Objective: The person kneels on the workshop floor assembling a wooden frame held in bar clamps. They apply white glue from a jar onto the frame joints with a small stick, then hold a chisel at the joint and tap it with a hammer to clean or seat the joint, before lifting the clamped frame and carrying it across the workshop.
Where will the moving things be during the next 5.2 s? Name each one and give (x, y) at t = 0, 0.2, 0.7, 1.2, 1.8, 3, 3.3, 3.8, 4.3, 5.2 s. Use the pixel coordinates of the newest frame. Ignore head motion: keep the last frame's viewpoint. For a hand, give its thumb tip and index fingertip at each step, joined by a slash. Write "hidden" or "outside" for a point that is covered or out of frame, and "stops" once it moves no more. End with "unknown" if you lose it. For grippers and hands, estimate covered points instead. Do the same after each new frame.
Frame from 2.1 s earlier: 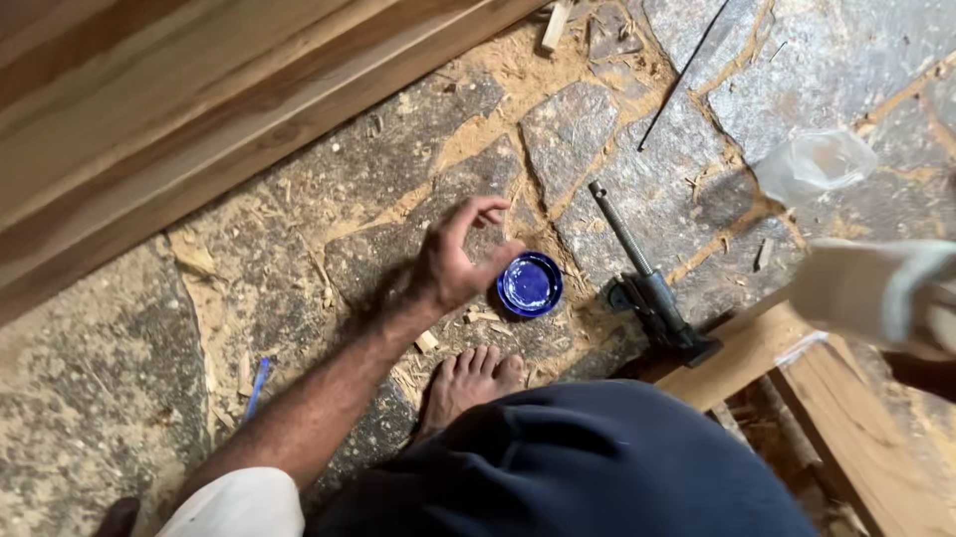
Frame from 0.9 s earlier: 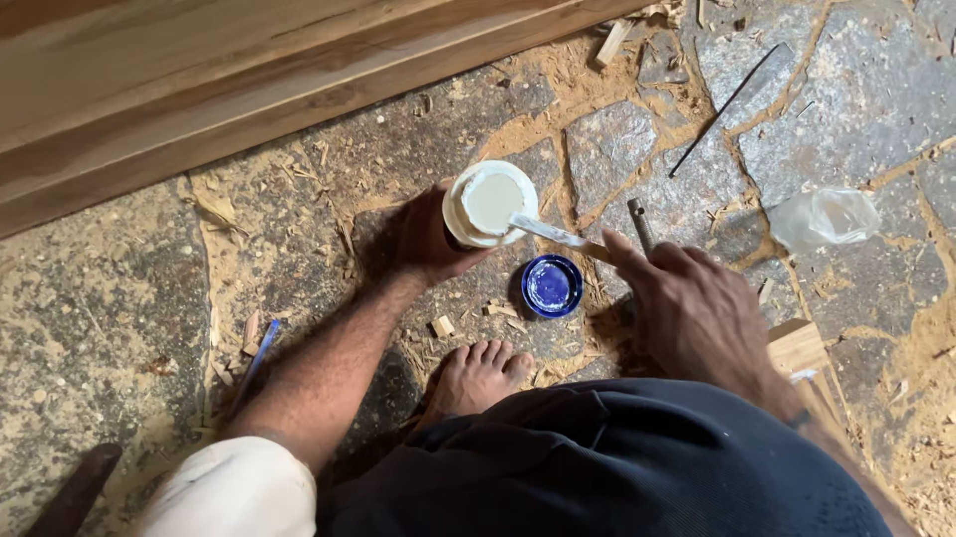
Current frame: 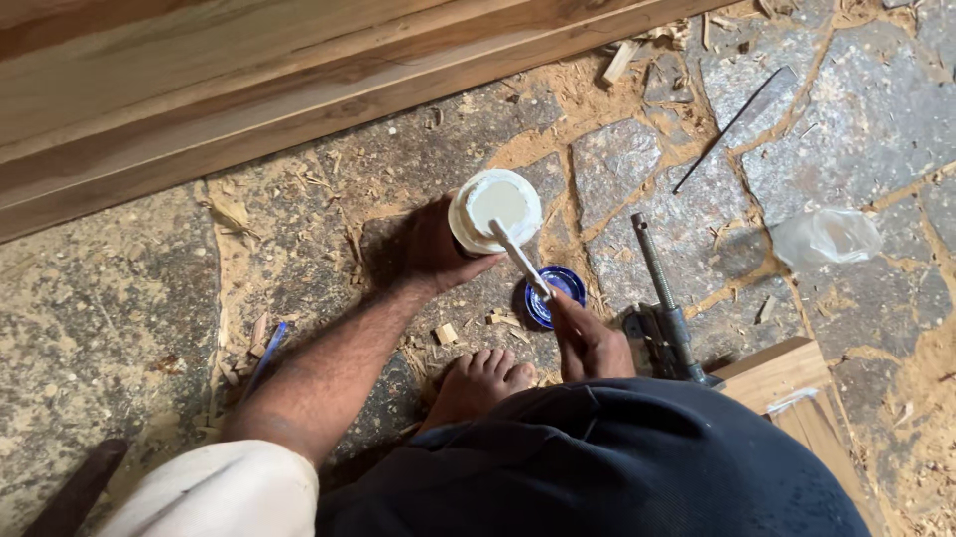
blue jar lid: (556, 295) (556, 295) (556, 295) (556, 295) (556, 295) (556, 295) (556, 295) (556, 295) (556, 295) (520, 197)
small wooden glue stick: (526, 268) (530, 238) (512, 267) (497, 223) (529, 250) (541, 247) (525, 254) (558, 213) (677, 285) (723, 353)
left hand: (504, 257)/(481, 200) (505, 255)/(479, 199) (505, 253)/(479, 196) (501, 256)/(470, 195) (497, 255)/(466, 204) (495, 258)/(468, 210) (511, 252)/(487, 190) (507, 248)/(478, 192) (497, 254)/(455, 196) (554, 244)/(515, 152)
right hand: (561, 312)/(559, 281) (559, 305)/(555, 266) (546, 315)/(544, 278) (522, 280)/(518, 250) (579, 305)/(552, 264) (572, 308)/(568, 279) (552, 319)/(543, 280) (577, 294)/(574, 269) (690, 339)/(678, 328) (729, 411)/(733, 393)

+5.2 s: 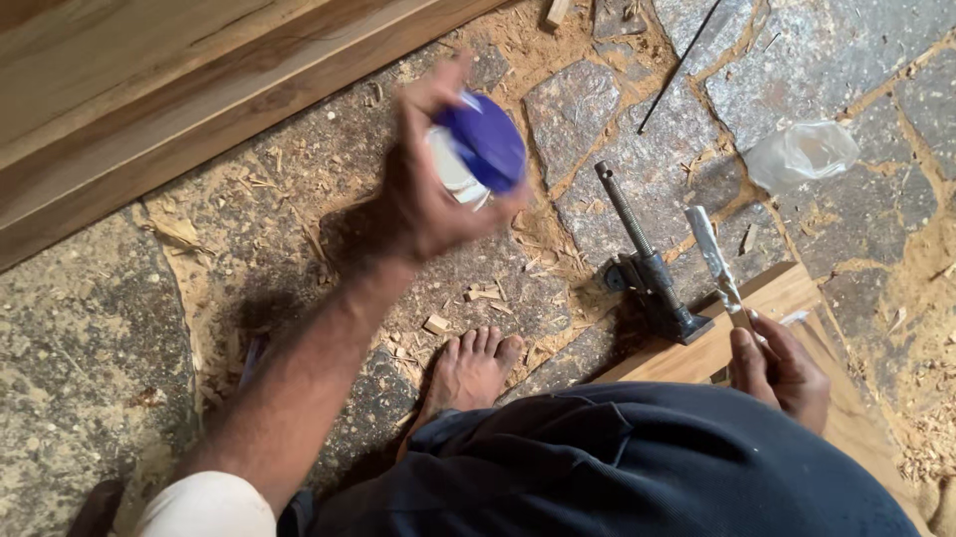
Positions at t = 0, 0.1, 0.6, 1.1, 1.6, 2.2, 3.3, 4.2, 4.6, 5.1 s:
white glue jar: (460, 173) (460, 173) (460, 173) (460, 173) (460, 173) (411, 180) hidden hidden hidden hidden
blue jar lid: (484, 142) (447, 121) (461, 157) (466, 157) (469, 150) (394, 147) hidden hidden hidden hidden
small wooden glue stick: (723, 277) (708, 272) (684, 270) (647, 262) (590, 186) (394, 152) hidden hidden hidden hidden
flat dark metal chisel: (680, 63) (680, 63) (680, 63) (680, 63) (680, 63) (680, 63) (680, 63) (680, 63) (687, 62) (754, 192)
left hand: (530, 190)/(471, 94) (499, 156)/(423, 77) (486, 201)/(432, 99) (491, 215)/(461, 108) (505, 205)/(448, 70) (442, 194)/(379, 150) (310, 237)/(278, 199) (600, 101)/(593, 87) (634, 79)/(620, 65) (707, 185)/(700, 188)
right hand: (736, 335)/(738, 317) (725, 331)/(727, 311) (700, 326)/(706, 308) (666, 309)/(670, 294) (606, 242)/(606, 235) (586, 272)/(593, 276) (651, 397)/(640, 385) outside outside outside

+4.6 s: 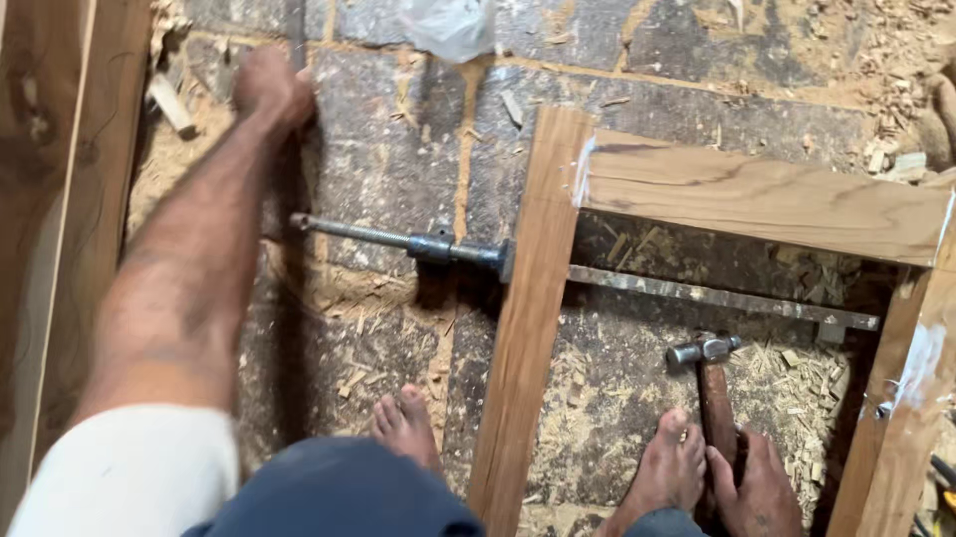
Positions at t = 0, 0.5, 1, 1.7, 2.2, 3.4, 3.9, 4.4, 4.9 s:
flat dark metal chisel: (297, 37) (357, 144) (450, 196) (446, 181) (447, 177) (428, 178) stops
ball-peen hammer with wooden handle: (715, 410) (713, 420) (709, 414) (712, 415) (708, 330) (688, 339) outside (694, 330) (694, 333)
left hand: (303, 81)/(282, 84) (373, 146)/(382, 146) (420, 207)/(376, 211) (429, 189)/(377, 197) (430, 183)/(380, 188) (432, 181)/(376, 186) (435, 181)/(376, 184) (428, 184)/(377, 185) (421, 185)/(371, 197)
right hand: (709, 453)/(738, 434) (709, 445)/(734, 429) (701, 440)/(724, 438) (691, 444)/(704, 429) (681, 369)/(692, 336) (662, 369)/(665, 355) outside (676, 354)/(663, 354) (678, 353)/(662, 355)

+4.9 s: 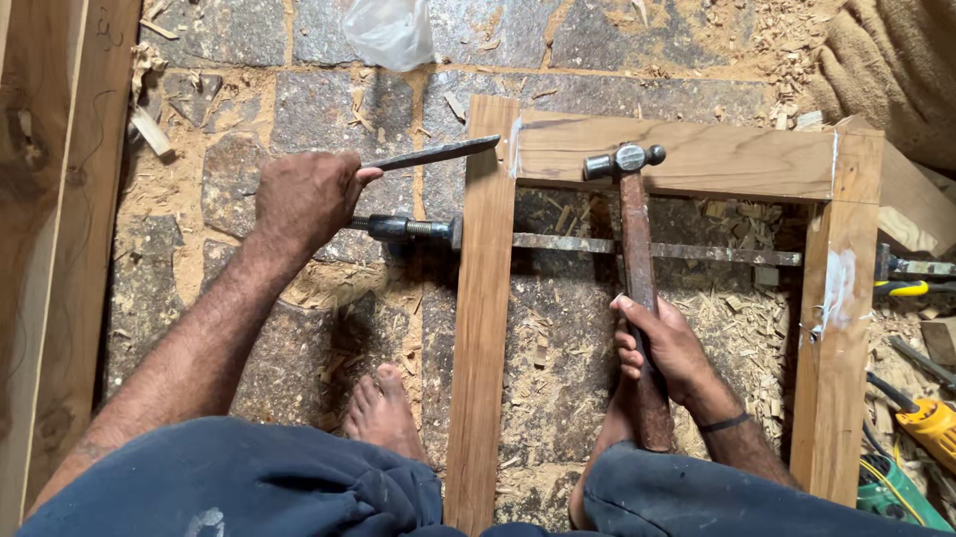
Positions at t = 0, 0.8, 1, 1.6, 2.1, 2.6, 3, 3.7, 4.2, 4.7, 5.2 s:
flat dark metal chisel: (379, 166) (386, 163) (381, 161) (380, 158) (374, 155) (400, 169) (402, 164) (402, 175) (397, 166) (391, 175) (609, 122)
ball-peen hammer with wooden handle: (639, 283) (897, 207) (669, 242) (839, 275) (600, 253) (623, 283) (649, 253) (611, 255) (861, 301) (721, 268) (815, 314)
left hand: (378, 176)/(335, 192) (382, 176)/(337, 185) (380, 171)/(335, 183) (382, 167)/(336, 177) (379, 171)/(335, 177) (400, 181)/(360, 191) (399, 178)/(359, 184) (405, 190)/(370, 193) (398, 183)/(354, 189) (379, 187)/(336, 203) (589, 129)/(554, 130)
right hand: (626, 301)/(615, 309) (920, 210)/(930, 190) (605, 240)/(627, 211) (762, 277)/(776, 253) (580, 331)/(590, 340) (609, 326)/(615, 334) (631, 315)/(634, 316) (594, 324)/(601, 315) (862, 296)/(891, 275) (697, 327)/(685, 347) (759, 359)/(754, 362)

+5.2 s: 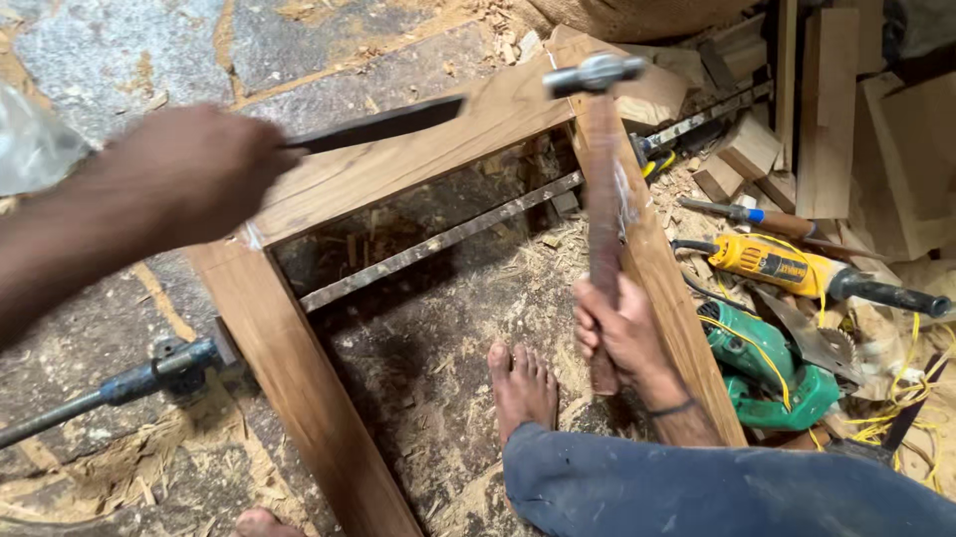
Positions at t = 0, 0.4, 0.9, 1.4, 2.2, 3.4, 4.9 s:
flat dark metal chisel: (314, 143) (416, 133) (435, 113) (479, 114) (468, 128) (456, 131) (459, 120)
ball-peen hammer with wooden handle: (602, 224) (675, 299) (673, 296) (664, 289) (756, 158) (640, 184) (678, 195)
left hand: (293, 164)/(263, 177) (397, 151)/(363, 168) (423, 125)/(374, 150) (477, 120)/(425, 140) (470, 136)/(432, 148) (459, 137)/(424, 152) (463, 129)/(425, 144)
right hand: (580, 287)/(581, 288) (654, 350)/(676, 347) (658, 352)/(682, 337) (660, 345)/(671, 328) (704, 230)/(706, 235) (638, 248)/(642, 240) (656, 270)/(657, 270)

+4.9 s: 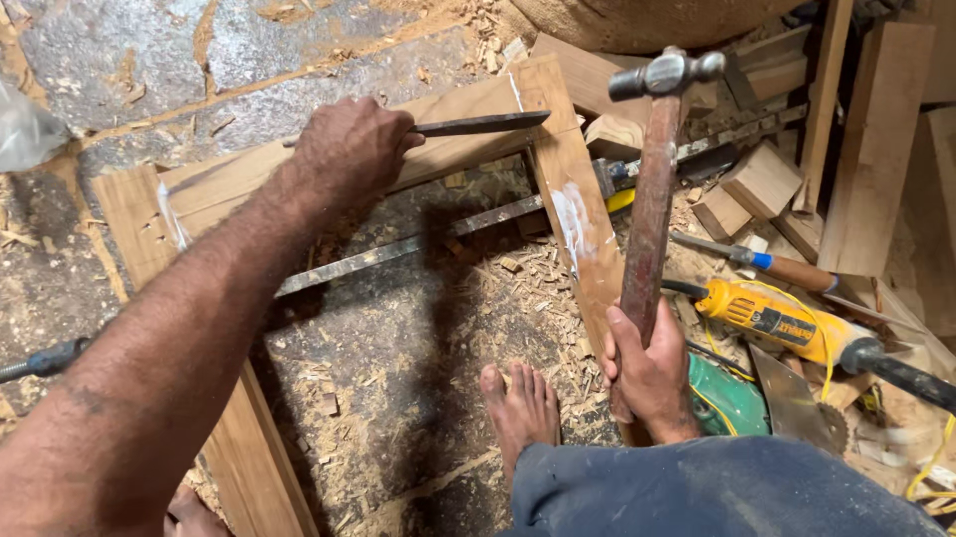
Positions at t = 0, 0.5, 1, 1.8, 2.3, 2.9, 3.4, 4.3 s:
flat dark metal chisel: (418, 130) (421, 133) (419, 141) (418, 135) (416, 132) (419, 131) (390, 117) (416, 138)
ball-peen hammer with wooden handle: (648, 231) (784, 175) (733, 179) (657, 210) (640, 219) (808, 318) (637, 259) (615, 266)
left hand: (419, 139)/(384, 152) (421, 145)/(382, 151) (417, 152)/(386, 168) (420, 146)/(382, 153) (416, 147)/(380, 151) (410, 153)/(387, 143) (395, 131)/(350, 144) (417, 151)/(376, 156)
right hand: (610, 313)/(616, 312) (673, 293)/(686, 275) (648, 308)/(659, 291) (622, 294)/(633, 292) (613, 298)/(626, 298) (821, 288)/(799, 272) (596, 337)/(602, 336) (586, 342)/(595, 342)

